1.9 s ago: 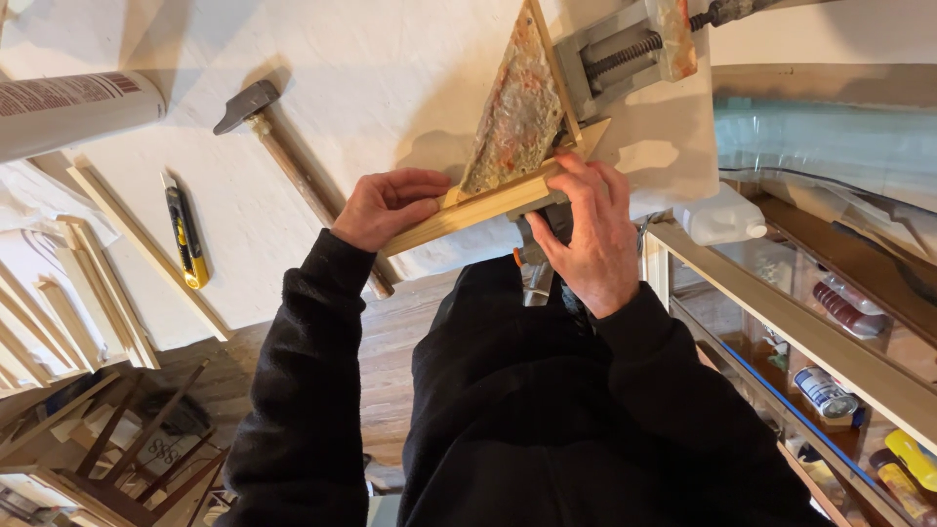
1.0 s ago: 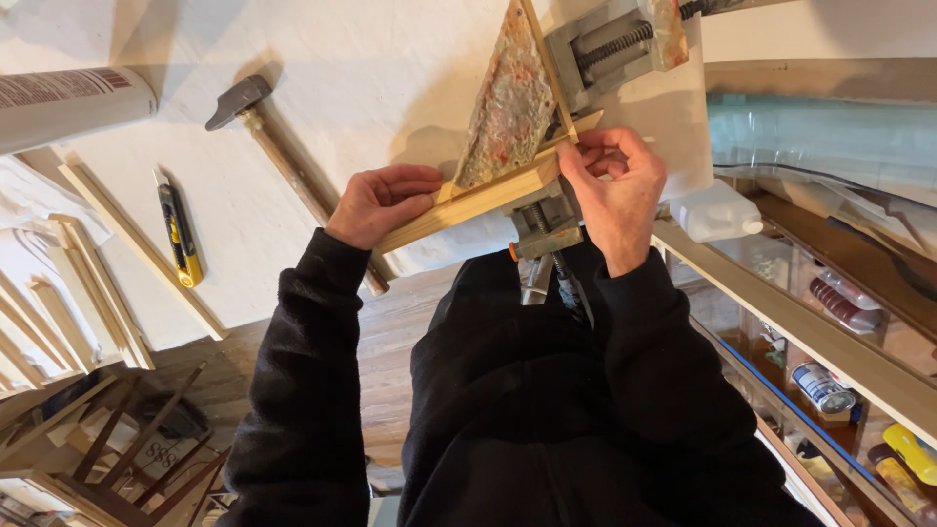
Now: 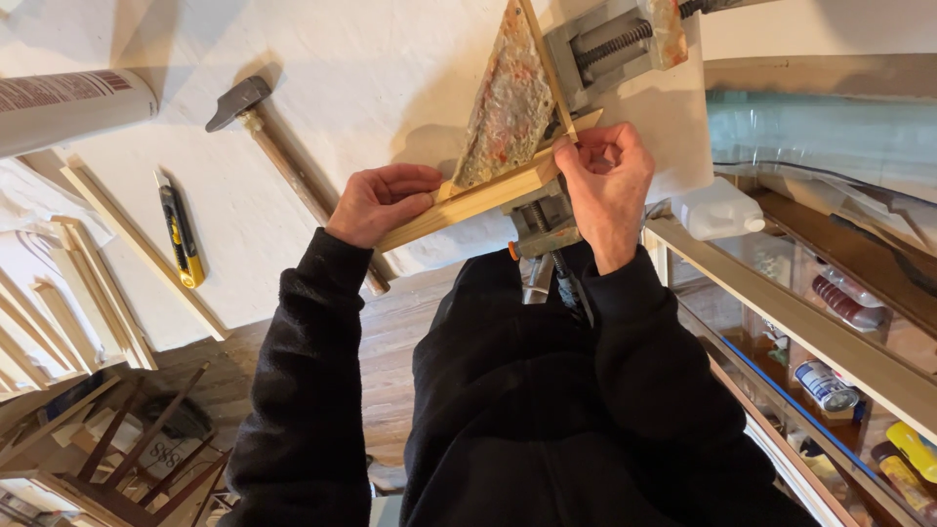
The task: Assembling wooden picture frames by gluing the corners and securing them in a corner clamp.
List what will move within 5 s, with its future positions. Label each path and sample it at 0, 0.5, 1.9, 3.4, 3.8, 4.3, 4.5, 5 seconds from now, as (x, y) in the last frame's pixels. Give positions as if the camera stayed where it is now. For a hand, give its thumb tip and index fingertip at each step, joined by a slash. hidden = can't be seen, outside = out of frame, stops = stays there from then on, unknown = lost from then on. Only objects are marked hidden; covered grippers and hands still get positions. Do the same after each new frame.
mitred wooden frame strip: (485, 195) (484, 195) (478, 182) (471, 184) (474, 181) (473, 182) (470, 180) (470, 175)
black clamp screw handle: (577, 297) (577, 297) (577, 297) (577, 297) (562, 285) (557, 293) (561, 288) (558, 286)
left hand: (426, 200)/(433, 176) (423, 199)/(431, 174) (413, 191)/(422, 167) (406, 195)/(413, 170) (409, 194)/(415, 170) (407, 193)/(415, 171) (406, 189)/(415, 167) (403, 183)/(412, 160)
right hand: (562, 138)/(580, 141) (560, 145)/(578, 142) (571, 162)/(585, 144) (600, 259)/(593, 249) (572, 295)/(564, 277) (571, 287)/(553, 311) (576, 274)/(562, 283) (571, 122)/(594, 116)

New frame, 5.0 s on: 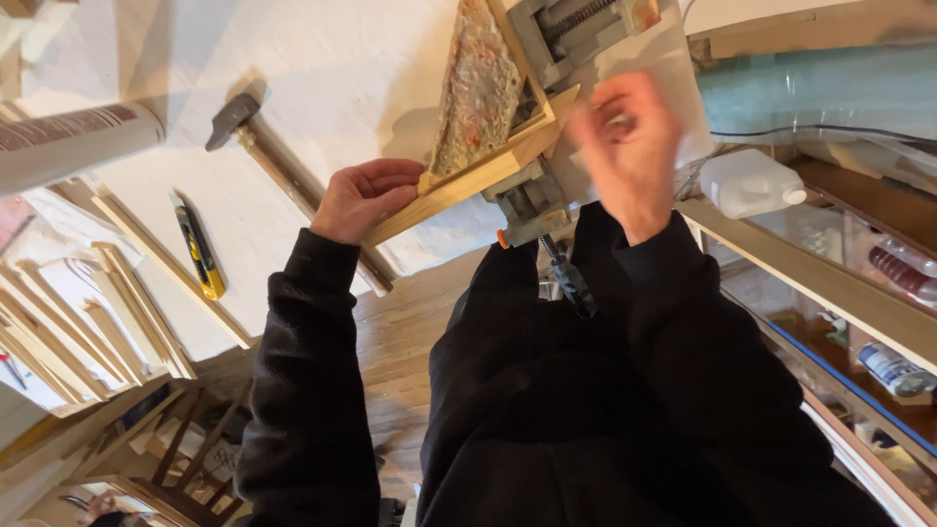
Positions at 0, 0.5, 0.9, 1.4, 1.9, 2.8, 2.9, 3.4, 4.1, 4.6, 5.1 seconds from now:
left hand: (409, 190)/(417, 166) (406, 190)/(414, 167) (406, 191)/(412, 167) (406, 190)/(414, 167) (406, 192)/(413, 169) (404, 194)/(410, 169) (404, 195)/(411, 170) (405, 195)/(411, 168) (406, 195)/(413, 171) (412, 196)/(418, 169) (546, 199)/(550, 135)
right hand: (568, 116)/(592, 107) (558, 156)/(546, 120) (560, 157)/(540, 130) (549, 150)/(535, 120) (550, 150)/(536, 127) (534, 114)/(564, 100) (537, 114)/(566, 99) (576, 128)/(594, 102) (558, 134)/(578, 111) (570, 288)/(579, 264) (577, 289)/(572, 286)

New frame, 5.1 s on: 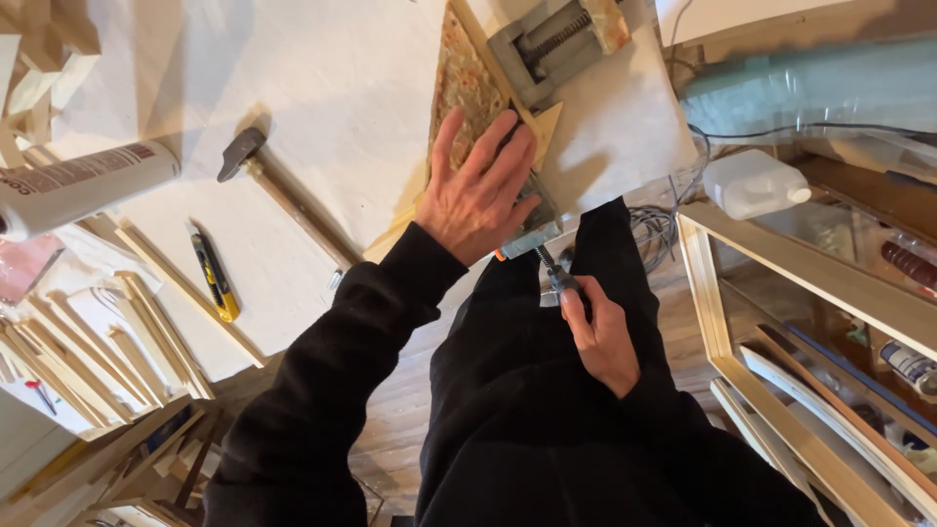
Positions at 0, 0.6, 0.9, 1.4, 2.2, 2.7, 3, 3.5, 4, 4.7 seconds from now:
mitred wooden frame strip: (466, 190) (471, 200) (474, 199) (454, 203) (453, 212) stops
black clamp screw handle: (571, 296) (566, 302) (564, 295) (559, 280) (556, 279) (554, 283) (560, 302) stops
black clamp screw handle: hidden outside outside outside outside outside (636, 55) stops
small grey strip of nails: (335, 277) (335, 277) (335, 277) (335, 277) (335, 277) (335, 277) (363, 286) (405, 334) (399, 395) (414, 393)
left hand: (530, 204)/(529, 141) (531, 205)/(530, 144) (530, 209)/(525, 149) (534, 211)/(515, 146) (582, 260)/(582, 284) (566, 279)/(556, 278) (374, 295)/(348, 284) (401, 350)/(395, 334) (413, 392)/(416, 373) (414, 406)/(420, 393)
right hand: (567, 292)/(563, 289) (557, 302)/(565, 292) (545, 292)/(561, 289) (539, 289)/(557, 307) (666, 9)/outside (730, 2)/outside (567, 202)/(556, 178) (374, 386)/(341, 383) (395, 416)/(366, 422) (411, 414)/(380, 421)

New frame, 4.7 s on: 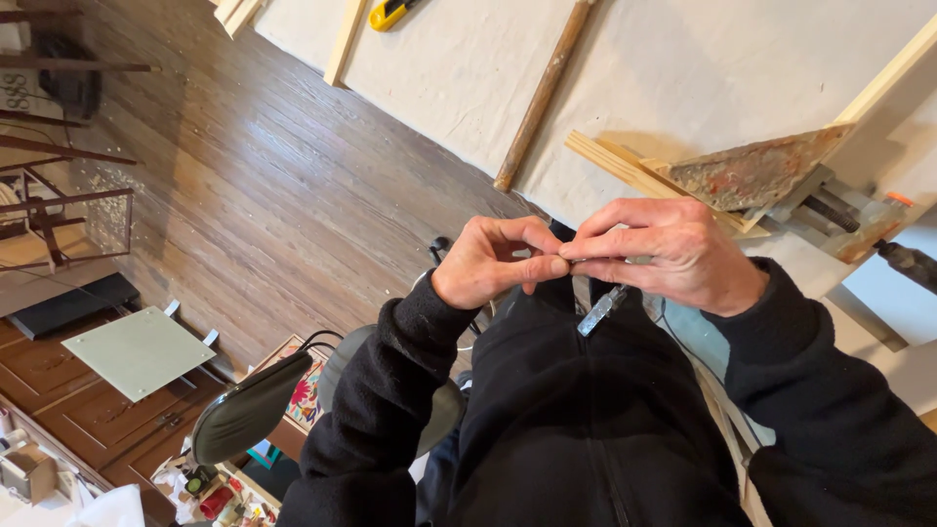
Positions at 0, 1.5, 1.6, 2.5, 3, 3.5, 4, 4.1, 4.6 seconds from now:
wooden-handled hammer: (553, 70) (553, 70) (553, 70) (553, 70) (553, 70) (523, 58) (586, 15) (649, 48) (897, 183)
small grey strip of nails: (565, 258) hidden (489, 97) stops
single small nail: hidden (581, 178) (564, 168) (425, 144) (429, 164) (468, 193) (567, 208) (605, 207) (806, 202)
left hand: (557, 266)/(563, 262) (501, 138)/(495, 114) (520, 159)/(519, 137) (423, 154)/(426, 148) (420, 166)/(423, 160) (456, 192)/(459, 184) (547, 210)/(551, 200) (601, 206)/(606, 194) (776, 216)/(788, 205)
right hand: (581, 272)/(567, 251) (596, 176)/(592, 170) (578, 174)/(574, 172) (475, 223)/(490, 234) (499, 116)/(515, 91) (505, 76)/(515, 56) (561, 21)/outside (625, 59)/(674, 1) (820, 214)/(855, 220)

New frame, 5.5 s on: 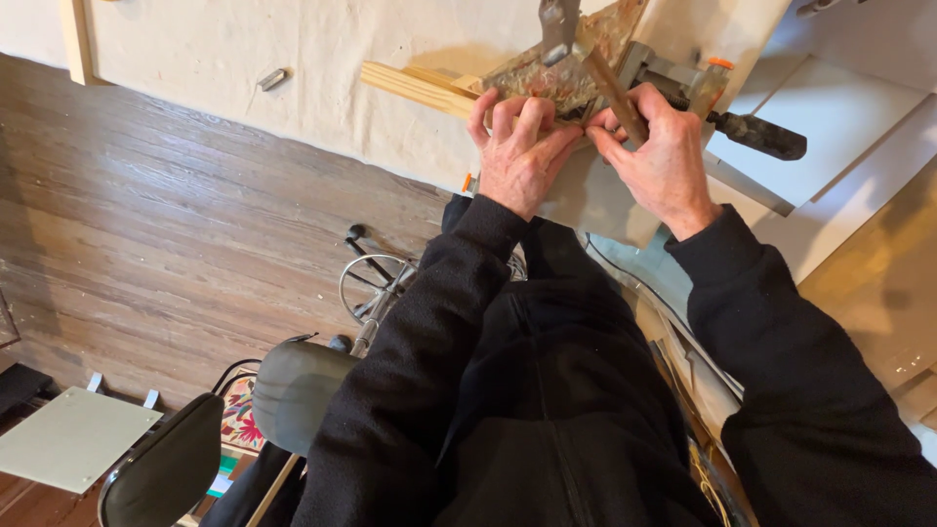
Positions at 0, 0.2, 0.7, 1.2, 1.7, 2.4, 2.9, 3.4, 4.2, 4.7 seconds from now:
wooden-handled hammer: (611, 88) (607, 93) (601, 88) (652, 117) (642, 225) (626, 223) (637, 222) (679, 223) (653, 207) (629, 218)
left hand: (573, 143)/(573, 131) (572, 145)/(570, 130) (569, 142)/(566, 125) (566, 141)/(564, 127) (565, 145)/(563, 132) (563, 146)/(562, 132) (567, 145)/(565, 129) (561, 146)/(559, 49) (554, 147)/(567, 33) (553, 140)/(563, 30)
right hand: (593, 129)/(615, 118) (591, 129)/(612, 119) (586, 127)/(607, 115) (623, 147)/(628, 134) (638, 262)/(655, 208) (621, 253)/(629, 205) (628, 254)/(641, 206) (665, 275)/(696, 218) (638, 273)/(652, 243) (626, 269)/(643, 237)

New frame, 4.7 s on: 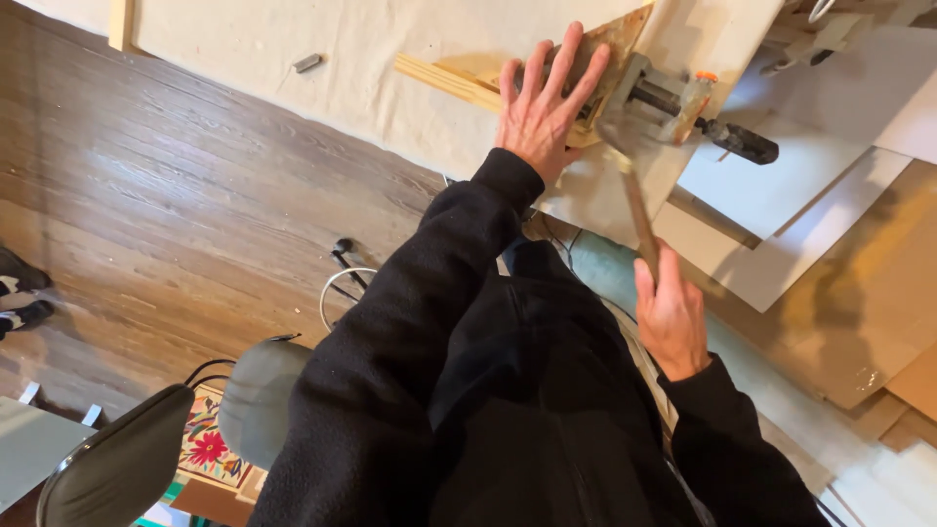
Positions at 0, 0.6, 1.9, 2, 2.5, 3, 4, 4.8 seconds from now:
wooden-handled hammer: (641, 220) (668, 223) (593, 168) (485, 137) (343, 59) stops
black clamp screw handle: (744, 142) (744, 142) (744, 142) (744, 142) (744, 142) (707, 107) (725, 124) (737, 105)
left hand: (575, 145)/(602, 39) (579, 144)/(599, 39) (565, 205)/(542, 126) (507, 195)/(500, 145) (349, 95)/(316, 58) (490, 219)/(478, 226) (486, 227)/(466, 225) (479, 216)/(486, 227)
right hand: (641, 261)/(658, 233) (647, 263)/(662, 234) (591, 243)/(598, 192) (502, 238)/(503, 194) (706, 136)/(717, 119) (688, 132)/(709, 126) (739, 112)/(719, 148) (734, 112)/(750, 108)

